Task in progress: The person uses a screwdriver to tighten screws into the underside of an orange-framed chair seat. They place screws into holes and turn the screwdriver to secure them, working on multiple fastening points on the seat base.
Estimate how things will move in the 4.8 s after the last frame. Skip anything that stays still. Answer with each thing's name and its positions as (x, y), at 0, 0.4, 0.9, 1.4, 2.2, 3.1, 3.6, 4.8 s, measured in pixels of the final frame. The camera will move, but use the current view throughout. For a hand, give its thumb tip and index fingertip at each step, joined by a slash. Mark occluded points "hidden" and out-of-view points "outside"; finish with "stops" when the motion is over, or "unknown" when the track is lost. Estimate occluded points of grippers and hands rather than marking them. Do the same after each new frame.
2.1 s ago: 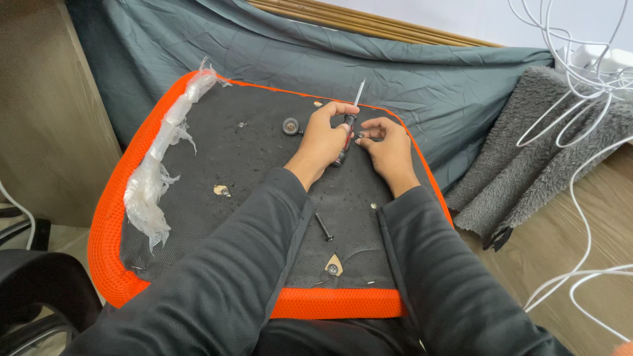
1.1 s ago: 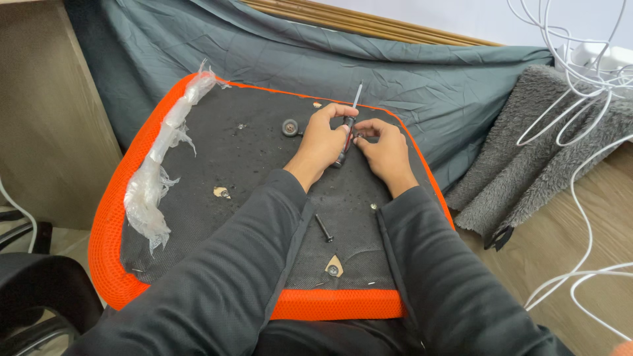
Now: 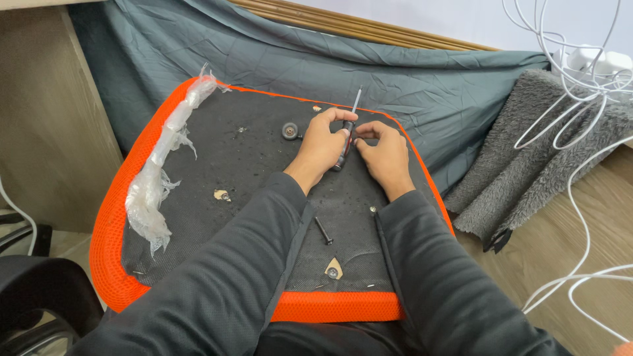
left hand: (347, 131)/(355, 120) (346, 132)/(354, 120) (347, 131)/(354, 121) (346, 133)/(354, 121) (346, 132)/(353, 120) (344, 132)/(352, 121) (333, 121)/(339, 109) (333, 122)/(340, 109)
right hand: (358, 140)/(360, 131) (356, 142)/(362, 134) (356, 143)/(357, 133) (357, 145)/(365, 123) (356, 144)/(367, 124) (356, 144)/(363, 129) (355, 145)/(368, 120) (356, 146)/(366, 134)

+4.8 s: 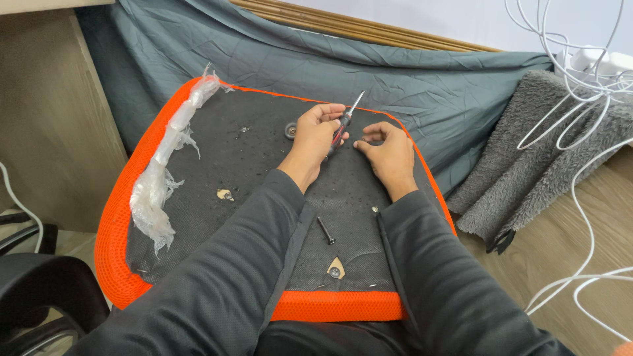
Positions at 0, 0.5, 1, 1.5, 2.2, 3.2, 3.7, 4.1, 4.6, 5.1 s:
screwdriver with black and red handle: (343, 123) (343, 122) (345, 122) (345, 124) (348, 122) (348, 125) (347, 126) (347, 126) (341, 125) (349, 138)
left hand: (337, 122)/(343, 109) (338, 122)/(343, 109) (338, 122)/(345, 109) (339, 123)/(346, 110) (342, 121)/(349, 109) (342, 126)/(350, 113) (341, 126)/(348, 115) (340, 126)/(347, 115) (341, 122)/(336, 110) (357, 140)/(347, 109)
right hand: (359, 146)/(369, 134) (359, 145)/(366, 135) (359, 145)/(367, 136) (359, 144)/(367, 130) (360, 142)/(366, 129) (358, 142)/(363, 134) (360, 140)/(368, 136) (358, 142)/(367, 130) (361, 142)/(369, 130) (379, 138)/(380, 121)

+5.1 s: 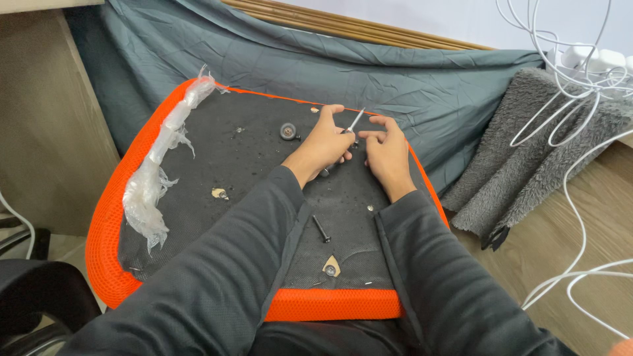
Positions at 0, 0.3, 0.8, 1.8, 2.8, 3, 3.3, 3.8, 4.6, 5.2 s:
left hand: (351, 139)/(341, 109) (353, 151)/(344, 112) (353, 146)/(345, 114) (352, 152)/(349, 122) (351, 148)/(348, 124) (348, 146)/(346, 120) (350, 149)/(348, 125) (350, 147)/(348, 122) (349, 145)/(343, 120) (347, 146)/(342, 116)
right hand: (373, 138)/(374, 121) (373, 139)/(372, 123) (377, 126)/(371, 124) (375, 122)/(366, 131) (372, 121)/(364, 131) (374, 121)/(365, 135) (375, 120)/(367, 130) (373, 122)/(370, 126) (373, 124)/(365, 133) (372, 125)/(364, 135)

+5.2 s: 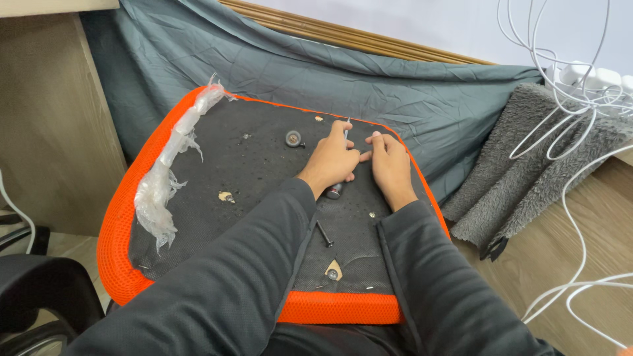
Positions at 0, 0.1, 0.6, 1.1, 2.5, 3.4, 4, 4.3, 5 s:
left hand: (352, 154)/(348, 125) (351, 155)/(349, 126) (352, 157)/(349, 126) (349, 158)/(345, 123) (351, 157)/(346, 127) (349, 159)/(336, 115) stops

